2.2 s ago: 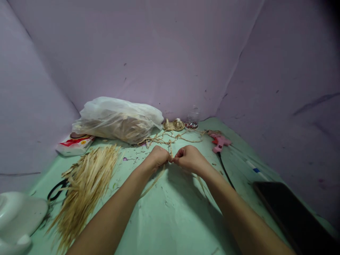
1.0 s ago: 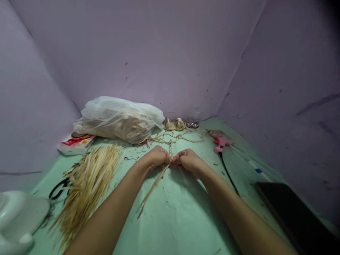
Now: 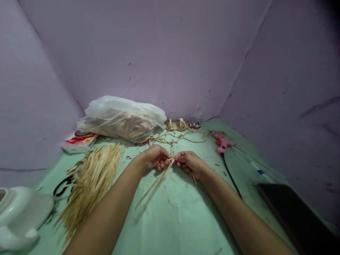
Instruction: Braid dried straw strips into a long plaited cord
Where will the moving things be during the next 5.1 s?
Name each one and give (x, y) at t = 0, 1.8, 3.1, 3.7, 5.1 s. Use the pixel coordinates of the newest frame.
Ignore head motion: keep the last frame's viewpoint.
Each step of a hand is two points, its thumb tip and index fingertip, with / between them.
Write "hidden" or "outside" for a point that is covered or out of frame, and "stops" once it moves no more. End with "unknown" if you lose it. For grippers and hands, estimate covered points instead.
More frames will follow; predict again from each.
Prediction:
right hand: (176, 161)/(176, 160) (177, 163)/(176, 160) (176, 160)/(178, 161) (178, 159)/(181, 162) (172, 167)/(172, 167)

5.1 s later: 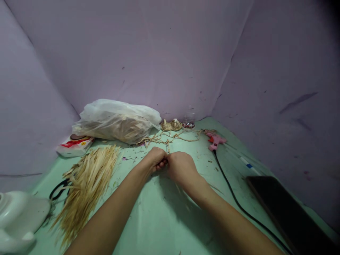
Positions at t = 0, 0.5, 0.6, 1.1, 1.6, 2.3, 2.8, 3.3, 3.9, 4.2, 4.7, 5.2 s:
left hand: (167, 160)/(165, 160) (170, 162)/(167, 161) (169, 162)/(167, 161) (167, 163)/(166, 165) (172, 170)/(170, 169) (170, 165)/(171, 166) (171, 164)/(169, 164) (170, 163)/(166, 163) (172, 165)/(169, 165) (170, 165)/(168, 165) (166, 166)/(167, 169) (170, 172)/(170, 175)
right hand: (166, 165)/(166, 165) (176, 154)/(176, 154) (171, 159)/(171, 159) (171, 161)/(172, 162) (173, 163)/(173, 162) (170, 162)/(171, 163) (173, 162)/(172, 164) (172, 166)/(171, 169) (186, 164)/(191, 166) (170, 164)/(170, 165) (172, 164)/(174, 165) (172, 165)/(173, 165)

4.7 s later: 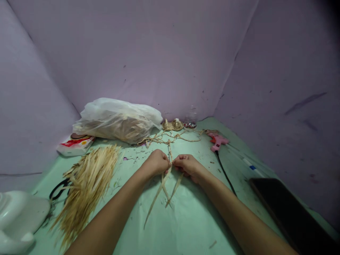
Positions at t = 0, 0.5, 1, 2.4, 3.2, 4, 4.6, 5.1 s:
left hand: (168, 167)/(168, 170) (172, 173)/(172, 176) (174, 164)/(175, 166) (169, 168)/(168, 167) (170, 168)/(169, 168) (174, 176)/(174, 176) (168, 173)/(165, 175) (167, 171)/(165, 173)
right hand: (174, 164)/(175, 165) (174, 166)/(175, 165) (173, 163)/(175, 164) (174, 175)/(171, 178) (170, 167)/(170, 168) (173, 168)/(173, 167) (173, 166)/(174, 167) (171, 164)/(174, 168)

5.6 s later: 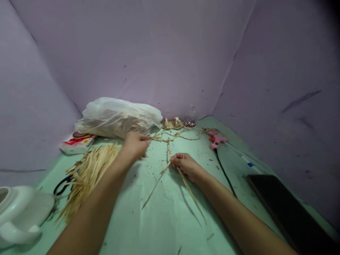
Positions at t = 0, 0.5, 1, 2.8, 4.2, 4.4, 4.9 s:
left hand: (148, 148)/(148, 145) (169, 165)/(168, 166) (171, 165)/(168, 165) unknown
right hand: (171, 162)/(173, 165) (172, 162)/(171, 165) (175, 164)/(175, 167) (175, 168)/(172, 165) (174, 166)/(172, 167) (176, 165)/(174, 167) (171, 170)/(172, 171)

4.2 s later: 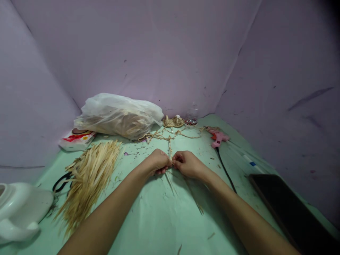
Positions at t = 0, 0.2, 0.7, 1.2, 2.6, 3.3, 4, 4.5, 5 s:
left hand: (170, 166)/(169, 166) (170, 167)/(169, 165) (169, 166)/(168, 165) (171, 166)/(170, 166) (177, 176)/(177, 174) (170, 166)/(169, 167) (171, 165)/(169, 164) (169, 167)/(168, 166) (168, 167)/(169, 168)
right hand: (174, 164)/(173, 165) (177, 163)/(175, 165) (172, 168)/(173, 170) (177, 171)/(179, 174) (174, 166)/(174, 165) (173, 165)/(173, 165) (174, 166)/(175, 169) (174, 175)/(172, 178) (171, 166)/(172, 168)

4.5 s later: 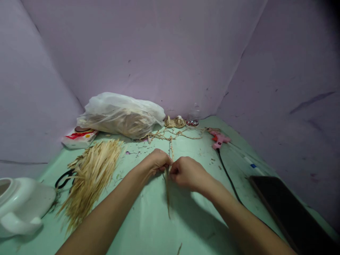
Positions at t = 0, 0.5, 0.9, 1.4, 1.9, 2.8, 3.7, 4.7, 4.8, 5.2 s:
left hand: (171, 166)/(170, 165) (169, 166)/(170, 167) (170, 172)/(171, 171) (171, 160)/(173, 162) (172, 169)/(172, 172) (171, 169)/(170, 169) (170, 168)/(172, 169) (173, 168)/(173, 170) stops
right hand: (175, 174)/(174, 177) (172, 166)/(174, 167) (174, 165)/(174, 165) (174, 164)/(176, 167) (174, 166)/(173, 168) stops

